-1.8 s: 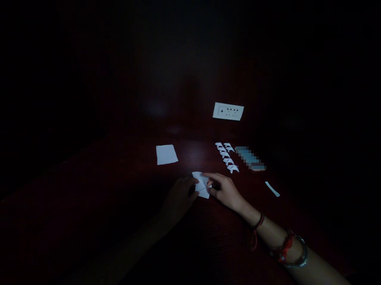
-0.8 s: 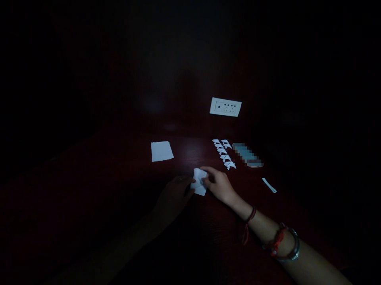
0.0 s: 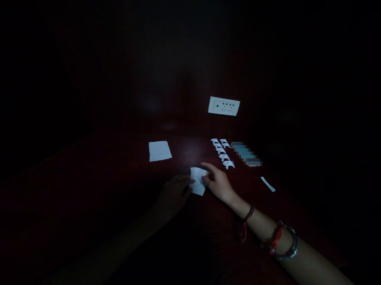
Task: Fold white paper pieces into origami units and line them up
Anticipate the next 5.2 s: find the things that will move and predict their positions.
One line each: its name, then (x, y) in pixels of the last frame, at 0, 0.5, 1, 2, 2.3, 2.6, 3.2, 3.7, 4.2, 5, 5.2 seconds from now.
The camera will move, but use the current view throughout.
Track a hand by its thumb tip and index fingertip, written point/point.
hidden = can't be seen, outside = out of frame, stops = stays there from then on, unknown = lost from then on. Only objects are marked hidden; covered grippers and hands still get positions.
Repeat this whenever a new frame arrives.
white folded paper: (198, 180) (197, 182) (196, 182) (196, 181) (197, 182) (198, 182) (198, 183) (199, 185) (202, 188) stops
left hand: (190, 188)/(195, 182) (189, 189)/(194, 183) (189, 188)/(194, 183) (190, 188)/(195, 183) (190, 188)/(196, 184) (190, 188)/(195, 184) (189, 189)/(194, 186) (188, 190)/(196, 186) (194, 192)/(200, 190) (192, 199)/(199, 191) (192, 200)/(200, 193)
right hand: (206, 178)/(200, 164) (203, 182)/(196, 176) (202, 182)/(196, 179) (205, 181)/(196, 173) (204, 181)/(197, 173) (204, 181)/(198, 173) (205, 179)/(202, 170) (206, 182)/(203, 171) (207, 184)/(204, 170) (207, 185)/(201, 176) (206, 186)/(200, 180)

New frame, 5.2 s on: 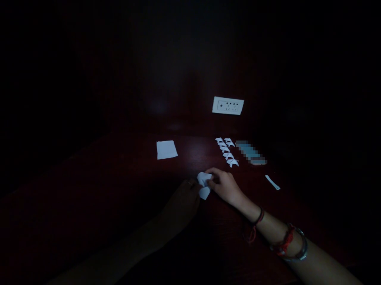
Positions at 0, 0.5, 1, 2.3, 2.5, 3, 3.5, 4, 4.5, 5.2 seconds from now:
white folded paper: (204, 184) (202, 185) (203, 186) (200, 175) (201, 174) (202, 176) (203, 171) (202, 173) (203, 175) (204, 180)
left hand: (197, 194)/(204, 189) (195, 190)/(201, 176) (196, 191)/(201, 173) (196, 179)/(198, 175) (196, 178)/(196, 173) (199, 182)/(204, 173) (199, 182)/(202, 179) (200, 180)/(203, 177) (200, 181)/(203, 180) (203, 183)/(206, 180)

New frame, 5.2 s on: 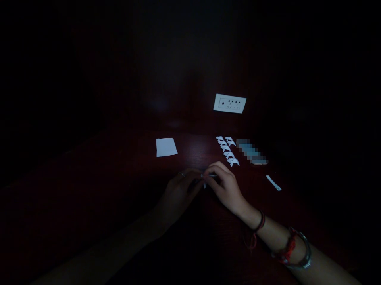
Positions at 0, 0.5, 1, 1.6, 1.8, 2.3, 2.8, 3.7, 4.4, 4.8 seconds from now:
white folded paper: (204, 179) (202, 175) (201, 181) (201, 181) (202, 183) (203, 186) (205, 182) (202, 190) stops
left hand: (202, 182)/(205, 179) (198, 180)/(203, 179) (197, 178)/(200, 179) (196, 178)/(199, 177) (196, 179)/(199, 180) (197, 180)/(200, 179) (197, 179)/(199, 168) (198, 191)/(200, 171) (195, 196)/(199, 193) (194, 194)/(202, 187)
right hand: (207, 177)/(204, 179) (206, 177)/(202, 173) (206, 177)/(205, 179) (206, 177)/(203, 173) (206, 178)/(204, 178) (209, 176)/(208, 182) (209, 174)/(209, 176) (206, 185)/(199, 183) (208, 192)/(202, 192) (214, 192)/(202, 193)

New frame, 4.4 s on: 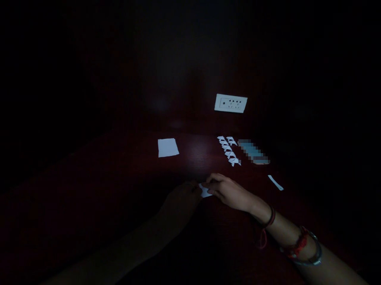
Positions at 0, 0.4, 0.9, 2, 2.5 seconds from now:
left hand: (198, 196)/(202, 193) (197, 194)/(205, 186) (187, 198)/(202, 190) stops
right hand: (211, 192)/(205, 192) (217, 192)/(206, 192) (218, 197)/(202, 189) (220, 193)/(206, 192) (220, 190)/(209, 191)

